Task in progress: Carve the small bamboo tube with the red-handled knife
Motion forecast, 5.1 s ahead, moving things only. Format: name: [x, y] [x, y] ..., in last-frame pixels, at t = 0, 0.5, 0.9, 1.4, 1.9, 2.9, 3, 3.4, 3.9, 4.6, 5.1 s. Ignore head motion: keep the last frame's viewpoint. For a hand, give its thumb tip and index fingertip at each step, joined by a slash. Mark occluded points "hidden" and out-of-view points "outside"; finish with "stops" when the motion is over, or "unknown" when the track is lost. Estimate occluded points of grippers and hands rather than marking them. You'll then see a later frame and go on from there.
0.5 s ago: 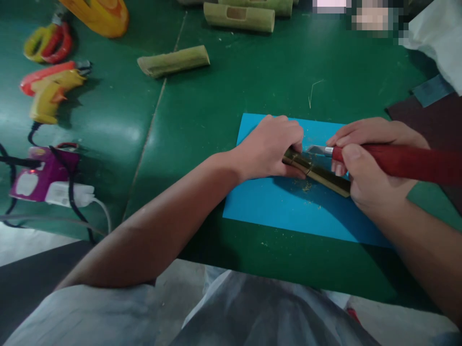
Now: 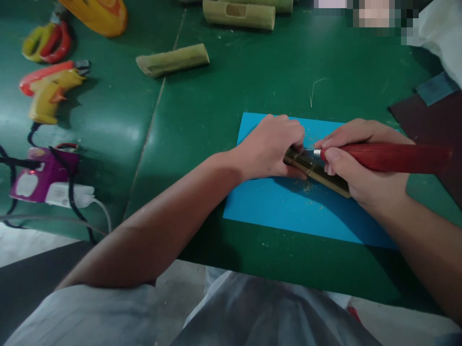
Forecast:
red-handled carving knife: [388, 161] [378, 163] [378, 155] [378, 161] [398, 163] [380, 165] [380, 165] [405, 164] [428, 148] [400, 156] [400, 165]
left hand: [302, 173]/[296, 152] [301, 175]/[295, 153] [301, 175]/[295, 152] [301, 173]/[295, 153] [301, 173]/[296, 153] [303, 176]/[294, 155] [303, 176]/[295, 155] [299, 172]/[294, 153] [296, 163]/[301, 155] [295, 40]/[307, 90] outside/[450, 98]

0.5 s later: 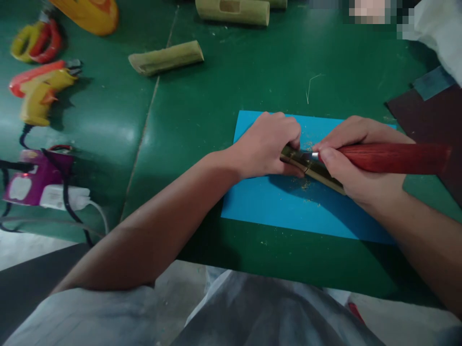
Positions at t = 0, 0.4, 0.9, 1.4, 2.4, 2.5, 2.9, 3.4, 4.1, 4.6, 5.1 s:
red-handled carving knife: [375, 159] [375, 151] [375, 157] [395, 159] [377, 161] [377, 161] [402, 159] [426, 143] [397, 151] [397, 161] [388, 135]
left hand: [299, 173]/[293, 151] [299, 173]/[293, 150] [299, 171]/[293, 151] [300, 171]/[294, 151] [301, 174]/[292, 153] [301, 174]/[293, 153] [297, 170]/[292, 151] [293, 161]/[299, 153] [288, 34]/[303, 86] [459, 154]/[446, 91] [425, 143]/[381, 138]
right hand: [311, 151]/[323, 162] [314, 149]/[321, 147] [315, 150]/[324, 159] [340, 142]/[344, 160] [317, 154]/[325, 170] [319, 153]/[327, 167] [346, 142]/[347, 155] [367, 122]/[362, 137] [340, 129]/[345, 146] [328, 136]/[336, 148] [315, 143]/[329, 142]

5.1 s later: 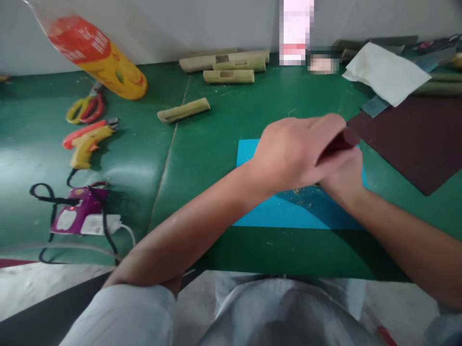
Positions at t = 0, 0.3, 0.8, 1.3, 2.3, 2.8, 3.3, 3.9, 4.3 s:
red-handled carving knife: [338, 145] [266, 92] [255, 139] [262, 163] [252, 176] [258, 180] [259, 179] [259, 183] [256, 177]
left hand: [352, 148]/[334, 148] [261, 50]/[252, 80] [260, 132]/[254, 122] [282, 176]/[279, 160] [286, 177]/[284, 179] [292, 186]/[292, 184] [295, 186]/[292, 182] [294, 187]/[292, 185] [290, 179]/[288, 182]
right hand: [296, 156]/[306, 154] [292, 153]/[298, 150] [293, 156]/[299, 165] [295, 151]/[304, 166] [292, 159]/[300, 174] stops

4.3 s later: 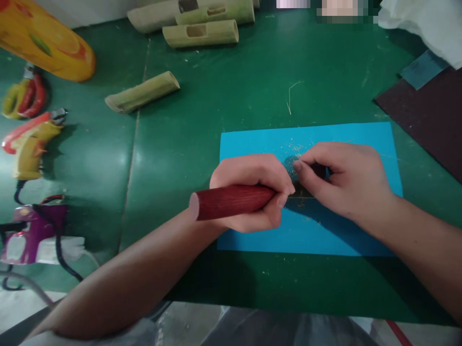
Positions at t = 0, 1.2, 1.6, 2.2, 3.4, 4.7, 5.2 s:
red-handled carving knife: [242, 199] [226, 192] [233, 196] [227, 193] [230, 205] [224, 206] [237, 202]
left hand: [294, 199]/[292, 206] [288, 189]/[277, 196] [291, 198]/[287, 199] [284, 191]/[273, 192] [286, 206]/[275, 204] [276, 204]/[274, 205] [289, 205]/[282, 200]

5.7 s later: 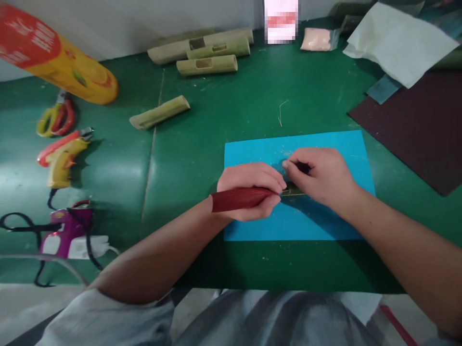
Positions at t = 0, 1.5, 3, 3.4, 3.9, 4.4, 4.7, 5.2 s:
red-handled carving knife: [248, 198] [249, 188] [248, 191] [234, 179] [233, 181] [235, 179] [236, 179] [231, 191]
left hand: [283, 200]/[283, 198] [289, 199]/[285, 193] [287, 194]/[285, 193] [272, 175]/[268, 181] [272, 181]/[268, 186] [275, 179]/[269, 184] [278, 179]/[270, 184] [274, 193]/[268, 191]

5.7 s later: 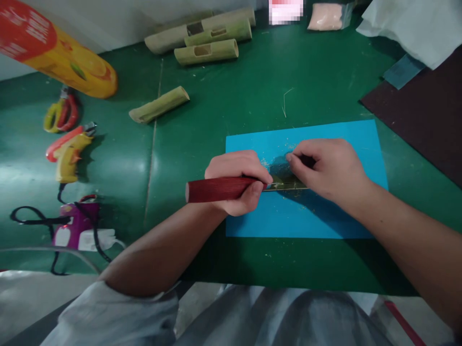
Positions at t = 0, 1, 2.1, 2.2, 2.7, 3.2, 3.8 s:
red-handled carving knife: [230, 188] [239, 156] [234, 184] [233, 207] [234, 225] [234, 210] [238, 208]
left hand: [273, 189]/[274, 188] [272, 154]/[266, 170] [274, 185]/[272, 187] [273, 197]/[276, 199] [278, 215]/[281, 208] [274, 210]/[269, 203] [278, 206]/[282, 206]

